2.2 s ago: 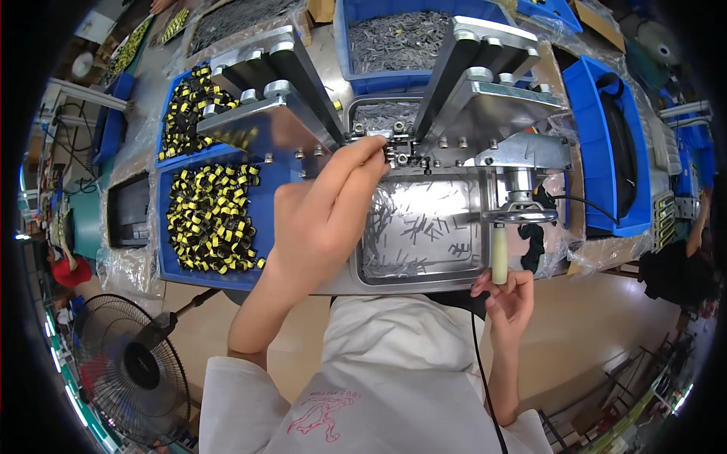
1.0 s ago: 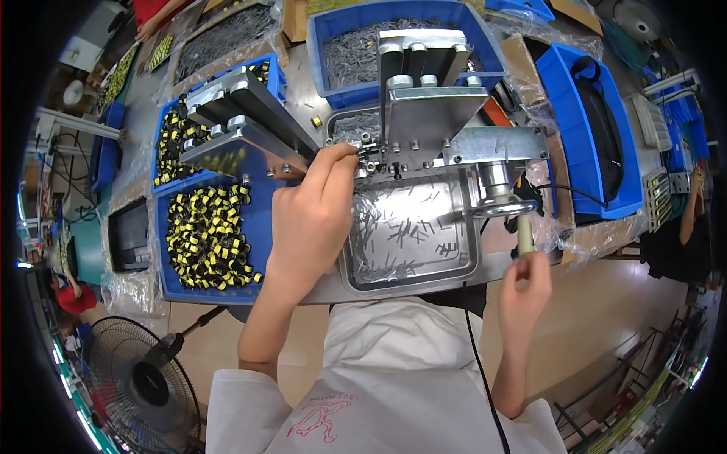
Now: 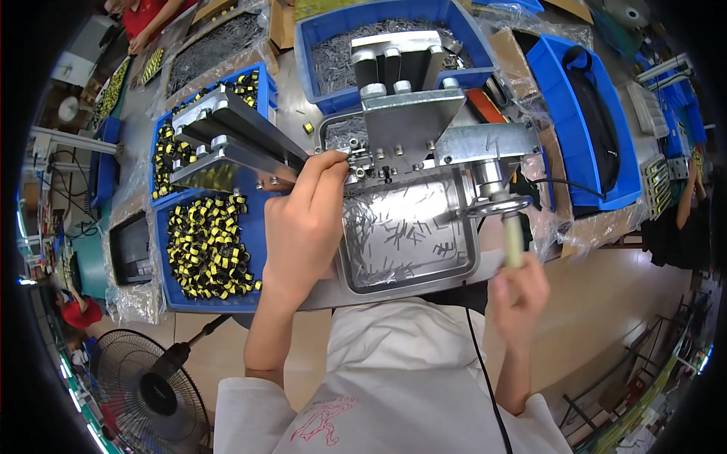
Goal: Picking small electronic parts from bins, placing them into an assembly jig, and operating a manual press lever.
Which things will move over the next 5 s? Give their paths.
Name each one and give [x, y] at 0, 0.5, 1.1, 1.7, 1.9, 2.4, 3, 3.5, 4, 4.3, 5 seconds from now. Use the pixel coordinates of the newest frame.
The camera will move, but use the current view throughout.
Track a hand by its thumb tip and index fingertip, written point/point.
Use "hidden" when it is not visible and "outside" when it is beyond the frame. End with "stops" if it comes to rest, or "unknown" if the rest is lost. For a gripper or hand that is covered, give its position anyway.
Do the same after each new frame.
handwheel crank with cream handle: [512, 241] [498, 232] [528, 232] [472, 242] [529, 233] [498, 233] [510, 230] [513, 226] [517, 229] [515, 225] [483, 240]
small yellow and black transformer: [346, 160] [350, 161] [348, 161] [349, 160] [348, 160] [351, 162] hidden hidden hidden [354, 167] [323, 260]
left hand: [337, 182]/[342, 167] [336, 182]/[343, 168] [335, 182]/[343, 169] [335, 184]/[345, 167] [332, 185]/[343, 167] [333, 188]/[344, 166] [337, 192]/[341, 174] [359, 211]/[356, 222] [372, 212]/[359, 221] [347, 197]/[356, 153] [283, 250]/[336, 243]
right hand: [488, 273]/[492, 274] [488, 261]/[493, 267] [500, 262]/[503, 270] [466, 268]/[470, 272] [499, 259]/[503, 262] [489, 254]/[489, 254] [499, 247]/[501, 249] [521, 202]/[519, 198] [521, 208]/[517, 213] [520, 204]/[514, 206] [479, 242]/[493, 232]

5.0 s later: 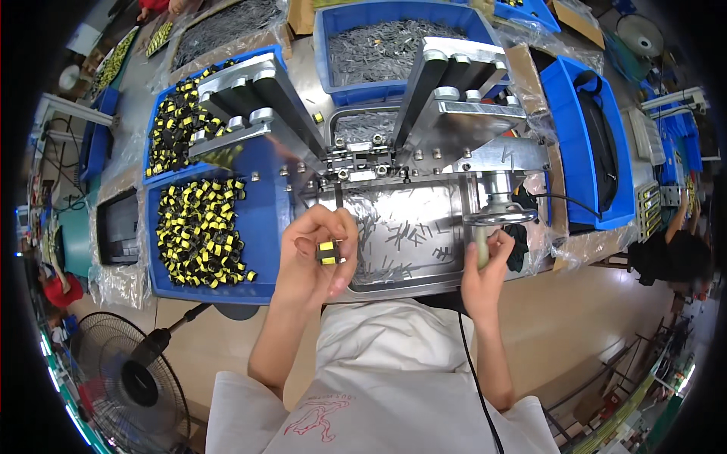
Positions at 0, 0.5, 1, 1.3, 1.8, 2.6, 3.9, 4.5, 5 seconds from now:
handwheel crank with cream handle: [480, 244] [529, 247] stops
small yellow and black transformer: [328, 252] [315, 250] [308, 285] [308, 284] [329, 255] [327, 255] [316, 254] [333, 265] [324, 257]
left hand: [288, 239]/[341, 236] [266, 246]/[323, 233] [257, 294]/[318, 260] [274, 299]/[312, 257] [322, 264]/[318, 243] [318, 265]/[317, 243] [301, 255]/[302, 247] [327, 275]/[314, 252] [317, 267]/[310, 256]
right hand: [476, 246]/[490, 237] [515, 253]/[533, 241] [377, 227]/[348, 173] [381, 203]/[359, 159] [380, 173]/[377, 160] [410, 240]/[413, 221] [475, 276]/[478, 266] [687, 130]/[700, 130] [385, 214]/[367, 163]

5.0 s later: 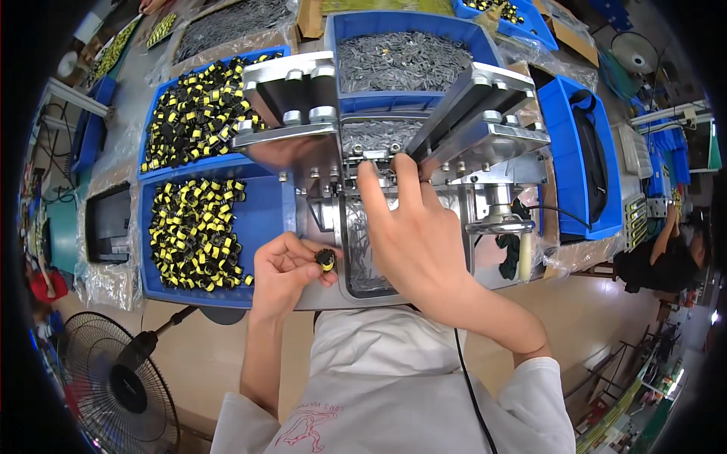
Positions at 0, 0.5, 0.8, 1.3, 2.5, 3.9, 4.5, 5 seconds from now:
handwheel crank with cream handle: [526, 255] [526, 255] [527, 248] [516, 248] [487, 247] [477, 258] stops
small yellow and black transformer: [326, 260] [342, 258] [382, 236] [372, 204] hidden hidden hidden hidden
left hand: [319, 270]/[311, 259] [334, 266]/[325, 256] [374, 250]/[366, 241] [372, 221]/[371, 211] [364, 193]/[368, 179] [180, 173]/[172, 153] [203, 212]/[194, 204] [194, 203]/[190, 191]
right hand: [390, 218]/[376, 168] [395, 251]/[378, 220] [517, 252]/[530, 213] [504, 247]/[515, 218] [490, 221]/[478, 231] [437, 280]/[437, 260] [429, 279]/[433, 272] [419, 281]/[415, 273]

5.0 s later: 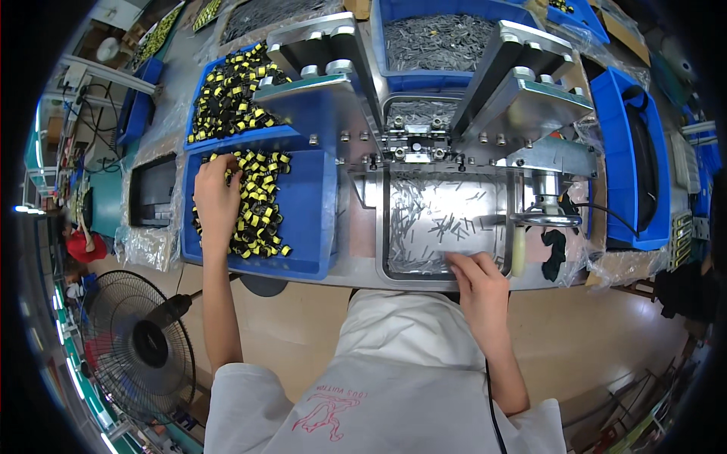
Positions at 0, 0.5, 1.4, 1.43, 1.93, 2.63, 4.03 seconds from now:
small yellow and black transformer: hidden [272, 203] [423, 273] [423, 273] [423, 274] [388, 266] [407, 265]
left hand: [236, 172]/[232, 159] [266, 205]/[270, 196] [413, 283]/[416, 267] [414, 283]/[417, 266] [411, 286]/[418, 268] [383, 282]/[378, 254] [403, 280]/[401, 255]
right hand: [456, 269]/[452, 259] [450, 275]/[446, 265] [437, 285]/[445, 258] [437, 286]/[445, 258] [428, 289]/[434, 260] [434, 271]/[434, 259] [436, 284]/[436, 258]

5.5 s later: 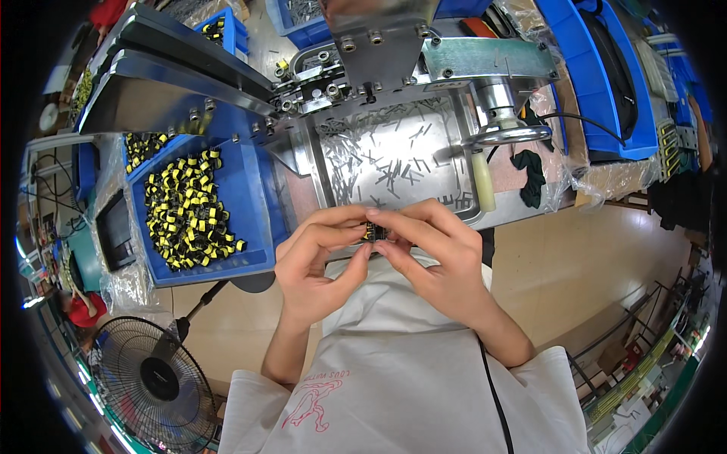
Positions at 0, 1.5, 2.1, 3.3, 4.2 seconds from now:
handwheel crank with cream handle: [483, 180] [483, 180] [483, 180] [499, 192] [488, 187]
small yellow and black transformer: [374, 233] [397, 231] [375, 194] [343, 205] [358, 210]
left hand: [367, 247]/[358, 233] [382, 240]/[377, 225] [370, 213]/[359, 195] [332, 215]/[323, 207] [347, 219]/[345, 211]
right hand: [380, 247]/[374, 211] [398, 231]/[395, 219] [526, 190]/[542, 125] [485, 159]/[486, 139] [468, 203]/[473, 190]

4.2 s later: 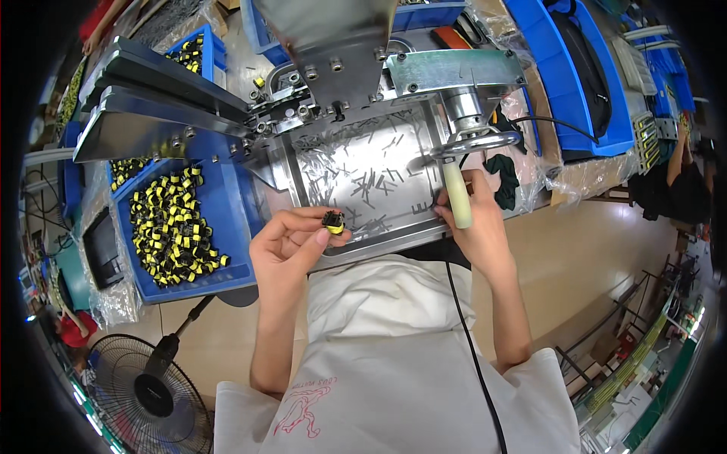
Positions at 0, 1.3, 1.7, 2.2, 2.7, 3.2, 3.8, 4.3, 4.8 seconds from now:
small yellow and black transformer: [333, 222] [353, 224] [357, 231] [367, 247] [366, 272] [368, 275] [284, 107] stops
thin gray metal lamination: hidden [366, 241] [364, 247] [388, 245] hidden hidden hidden hidden hidden
left hand: [323, 231]/[320, 224] [332, 237]/[342, 229] [334, 241]/[346, 237] [339, 254]/[349, 248] [363, 291]/[350, 266] [364, 293]/[353, 268] [275, 142]/[278, 121] [282, 135]/[282, 123] [288, 128]/[284, 119]
right hand: [443, 209]/[447, 196] [369, 257]/[369, 246] [371, 260]/[365, 257] [379, 257]/[373, 255] [382, 278]/[371, 261] [380, 277]/[375, 264] [479, 229]/[493, 225] [457, 232]/[469, 230] [458, 234]/[472, 230]

